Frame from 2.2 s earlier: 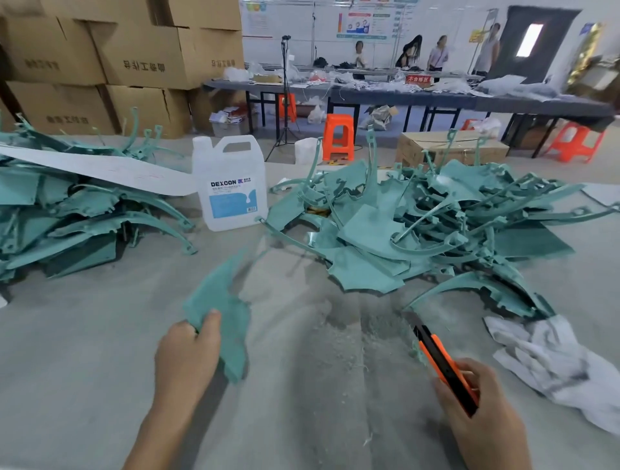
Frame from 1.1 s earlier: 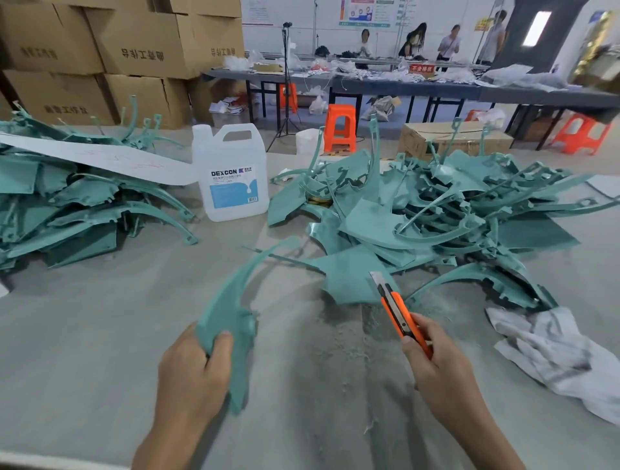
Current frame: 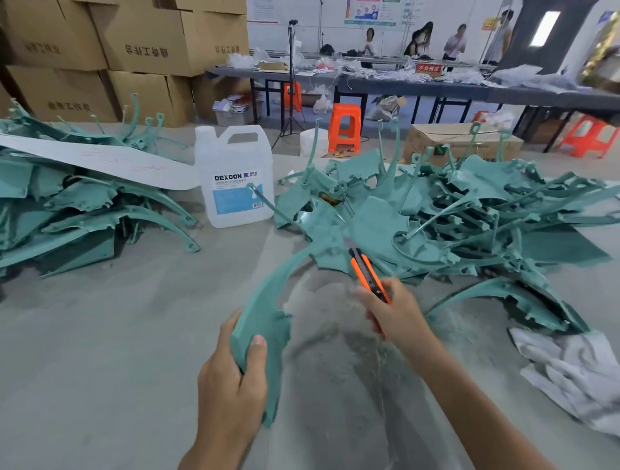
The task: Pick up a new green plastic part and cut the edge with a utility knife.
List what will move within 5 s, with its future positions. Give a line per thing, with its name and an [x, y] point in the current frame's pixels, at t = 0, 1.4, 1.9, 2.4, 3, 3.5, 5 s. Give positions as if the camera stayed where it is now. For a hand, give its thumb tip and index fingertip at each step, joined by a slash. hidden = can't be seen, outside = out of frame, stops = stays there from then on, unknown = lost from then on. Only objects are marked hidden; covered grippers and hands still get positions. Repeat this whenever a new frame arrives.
green plastic part with curved arm: [263, 325] [308, 363] [305, 365] [310, 361] [310, 364] [303, 368] [279, 347]
orange utility knife: [368, 276] [385, 400] [384, 387] [384, 312] [431, 323] [368, 403] [438, 346]
left hand: [255, 341]/[251, 311] [292, 386]/[296, 338] [293, 389]/[297, 343] [295, 387]/[297, 342] [296, 387]/[297, 343] [291, 385]/[296, 343] [285, 379]/[288, 374]
right hand: [357, 288]/[367, 292] [410, 436]/[392, 402] [410, 413]/[394, 389] [393, 323]/[390, 319] [436, 332]/[439, 339] [390, 438]/[377, 412] [441, 356]/[440, 355]

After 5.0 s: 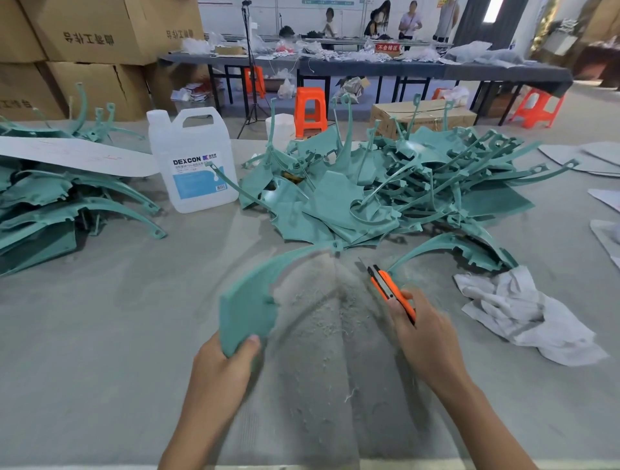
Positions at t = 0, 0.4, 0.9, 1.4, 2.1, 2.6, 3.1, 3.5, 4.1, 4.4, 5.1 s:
green plastic part with curved arm: [248, 308] [266, 354] [277, 348] [278, 346] [280, 344] [250, 353] [248, 353] [248, 351] [247, 354] [246, 353] [242, 351]
orange utility knife: [390, 293] [359, 304] [334, 338] [340, 313] [377, 287] [389, 286] [386, 286] [379, 291] [379, 290] [383, 288] [384, 295]
left hand: [256, 335]/[257, 330] [266, 356]/[239, 317] [306, 359]/[273, 315] [305, 359]/[274, 315] [308, 356]/[275, 312] [348, 262]/[352, 270] [351, 262]/[343, 283] [350, 262]/[346, 283] [347, 261]/[343, 283] [348, 262]/[344, 284] [343, 271]/[352, 288]
right hand: [393, 300]/[393, 300] [365, 322]/[364, 312] [336, 352]/[338, 330] [345, 332]/[338, 302] [379, 302]/[375, 282] [387, 306]/[384, 297] [386, 305]/[381, 305] [380, 308]/[376, 307] [381, 308]/[376, 305] [384, 306]/[377, 303] [385, 308]/[383, 292]

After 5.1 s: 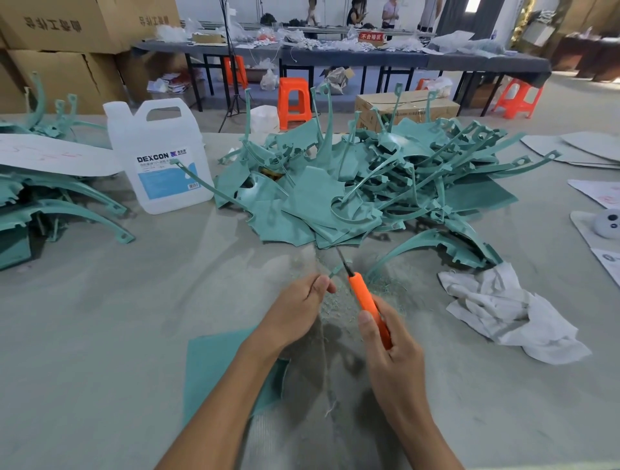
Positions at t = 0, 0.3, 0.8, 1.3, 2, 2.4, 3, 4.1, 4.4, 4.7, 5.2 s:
green plastic part with curved arm: [215, 366] [216, 366] [215, 367] [249, 389] [277, 340] [277, 339] [282, 334] [268, 326] [275, 320] stops
orange utility knife: [365, 300] [363, 307] [362, 307] [395, 296] [333, 339] [321, 340] [332, 333] [339, 332] [350, 333] [348, 341] [346, 345]
left hand: [323, 274]/[333, 292] [322, 271]/[330, 294] [324, 270]/[329, 297] [305, 290]/[287, 259] [309, 372]/[267, 318] [309, 372]/[262, 323] [307, 370]/[268, 317] [285, 365]/[252, 299] [301, 351]/[254, 296] [293, 353]/[259, 298] [294, 348]/[258, 297]
right hand: [367, 315]/[365, 297] [365, 319]/[366, 301] [366, 319]/[365, 303] [399, 311]/[390, 301] [339, 349]/[348, 342] [331, 354]/[337, 340] [342, 343]/[345, 330] [350, 339]/[344, 326] [361, 348]/[353, 341] [363, 355]/[357, 349] [359, 360]/[351, 345]

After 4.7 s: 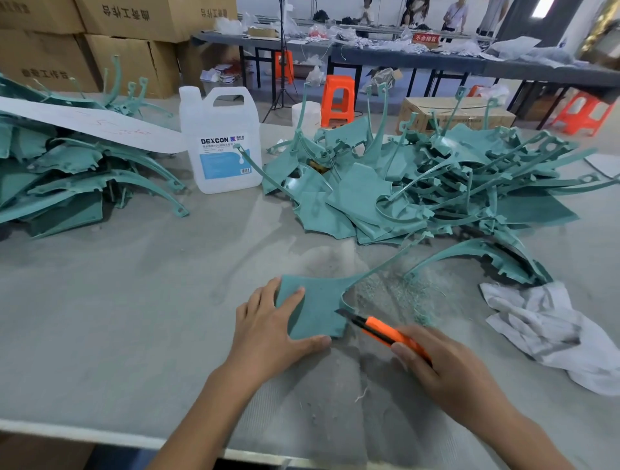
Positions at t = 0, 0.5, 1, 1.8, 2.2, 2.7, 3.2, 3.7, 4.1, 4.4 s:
green plastic part with curved arm: [315, 307] [315, 304] [318, 303] [316, 305] [317, 303] [315, 321] [310, 299] [290, 277] [298, 291] [298, 291]
orange utility knife: [386, 333] [383, 338] [391, 327] [411, 317] [387, 344] [415, 320] [425, 318] [420, 316] [355, 306] [352, 308]
left hand: [330, 337]/[299, 282] [331, 332]/[298, 281] [331, 332]/[297, 282] [331, 332]/[297, 283] [332, 330]/[297, 282] [317, 367]/[295, 294] [299, 308]/[290, 299] [277, 278]/[279, 273] [292, 299]/[299, 283] [291, 299]/[298, 284]
right hand: [400, 348]/[392, 343] [396, 353]/[386, 339] [403, 338]/[400, 338] [417, 335]/[413, 331] [399, 359]/[391, 344] [426, 341]/[421, 331] [431, 343]/[427, 333] [426, 342]/[422, 333] [370, 330]/[360, 318] [364, 327]/[359, 320]

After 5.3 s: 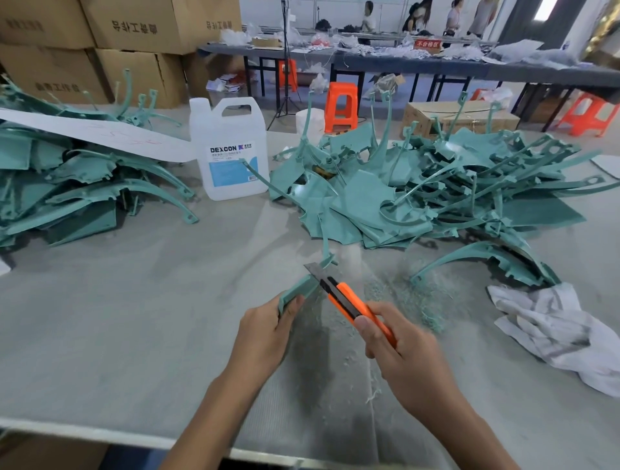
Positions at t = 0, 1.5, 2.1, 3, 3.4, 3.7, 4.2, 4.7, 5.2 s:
green plastic part with curved arm: [301, 289] [304, 285] [310, 284] [212, 211] [292, 289] [289, 292] [306, 287] [299, 297] [285, 323]
orange utility knife: [352, 303] [366, 281] [326, 317] [422, 312] [392, 328] [366, 329] [334, 345] [364, 319] [343, 303]
left hand: [296, 295]/[296, 293] [295, 299]/[295, 310] [295, 302]/[293, 322] [142, 176]/[135, 151] [297, 251]/[292, 245] [283, 272]/[303, 232] [286, 284]/[285, 280] [278, 289]/[279, 281] [282, 287]/[284, 280]
right hand: [363, 324]/[355, 318] [374, 298]/[372, 301] [341, 333]/[340, 337] [416, 327]/[404, 346] [367, 352]/[361, 349] [344, 340]/[342, 328] [312, 347]/[308, 349] [337, 312]/[331, 290] [319, 307]/[324, 265]

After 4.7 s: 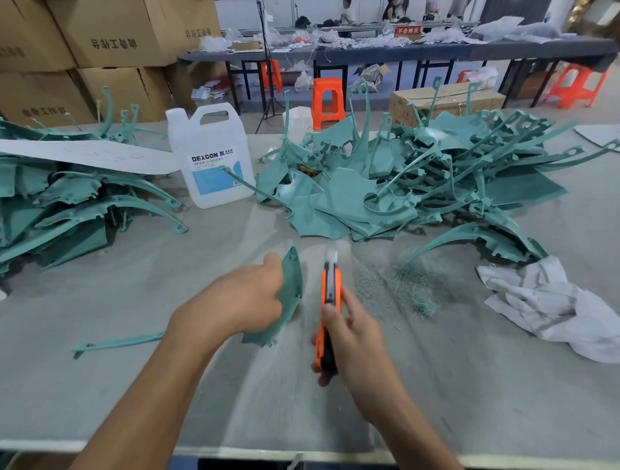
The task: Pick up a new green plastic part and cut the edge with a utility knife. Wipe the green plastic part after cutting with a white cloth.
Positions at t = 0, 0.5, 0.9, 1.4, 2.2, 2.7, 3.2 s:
green plastic part with curved arm: [288, 296] [275, 322] [277, 319] [285, 287] [290, 340] [284, 328] [292, 320]
orange utility knife: [329, 310] [299, 296] [303, 300] [418, 344] stops
white cloth: [549, 305] [549, 305] [549, 305] [549, 305] [498, 278] [331, 308] [318, 285]
left hand: [265, 290]/[265, 282] [268, 287]/[271, 280] [270, 289]/[271, 279] [273, 269]/[262, 275] [233, 298]/[228, 320] [286, 280]/[293, 283] [265, 266]/[298, 259]
right hand: [324, 306]/[317, 286] [302, 303]/[304, 262] [305, 303]/[300, 272] [423, 326]/[427, 311] [524, 276]/[519, 288] [342, 298]/[346, 292] [322, 284]/[328, 243]

